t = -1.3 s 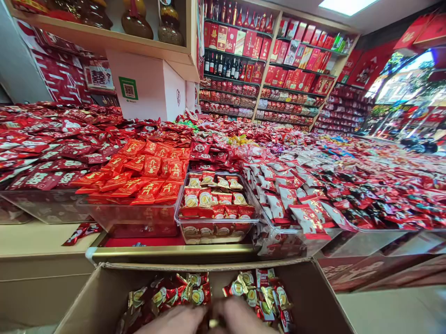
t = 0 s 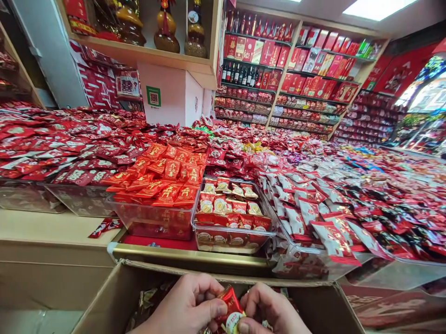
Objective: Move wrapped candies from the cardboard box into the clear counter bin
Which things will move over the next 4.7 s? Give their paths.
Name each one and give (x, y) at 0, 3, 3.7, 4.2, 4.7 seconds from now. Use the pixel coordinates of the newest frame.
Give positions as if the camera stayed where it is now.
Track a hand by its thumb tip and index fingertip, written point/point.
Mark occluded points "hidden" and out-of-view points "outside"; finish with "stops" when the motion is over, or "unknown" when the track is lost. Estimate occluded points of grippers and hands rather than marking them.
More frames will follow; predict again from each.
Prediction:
red and gold wrapped candy: hidden outside (238, 305) (265, 245) hidden
left hand: (232, 301)/(225, 302) outside (235, 303)/(235, 288) (231, 247)/(243, 234) (248, 221)/(241, 208)

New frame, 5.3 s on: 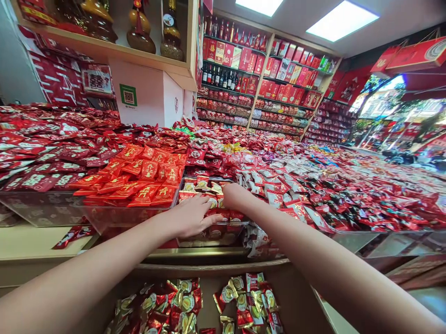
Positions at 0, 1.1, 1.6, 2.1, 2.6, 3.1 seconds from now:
red and gold wrapped candy: hidden hidden (221, 296) (217, 282) (241, 210) (228, 200)
left hand: (223, 217)/(215, 206) outside/(236, 295) (228, 304)/(234, 284) (226, 295)/(229, 279) (229, 220)/(234, 219) (226, 207)/(225, 202)

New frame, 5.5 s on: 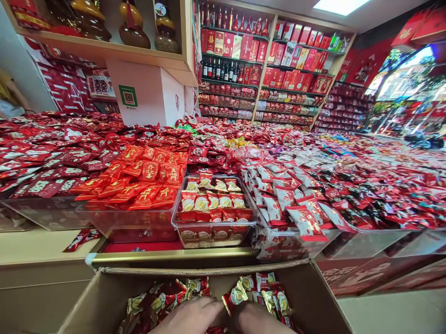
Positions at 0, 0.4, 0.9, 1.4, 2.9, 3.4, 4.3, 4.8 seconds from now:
red and gold wrapped candy: hidden (227, 331) (229, 302) (224, 288) (212, 186) (216, 185) hidden hidden
left hand: outside/(228, 315) (227, 329)/(232, 289) (230, 301)/(228, 278) (223, 306)/(210, 312) (215, 190)/(215, 185) (219, 193)/(220, 187) (213, 201)/(216, 188) (234, 231)/(244, 221)
right hand: outside (227, 306)/(235, 310) (237, 279)/(240, 292) (225, 328)/(217, 304) (219, 186)/(215, 186) (225, 192)/(224, 187) (238, 312)/(232, 313) outside/(244, 329)

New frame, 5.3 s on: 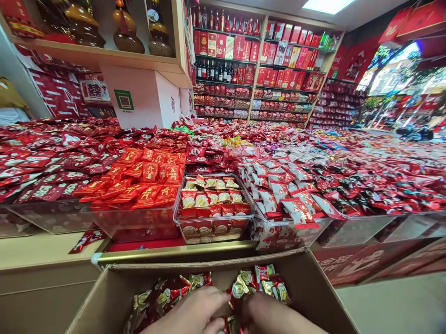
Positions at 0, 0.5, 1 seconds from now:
left hand: (221, 331)/(231, 303) (244, 300)/(240, 292) (235, 283)/(240, 282)
right hand: (251, 329)/(246, 331) (243, 287)/(247, 291) (240, 289)/(245, 293)

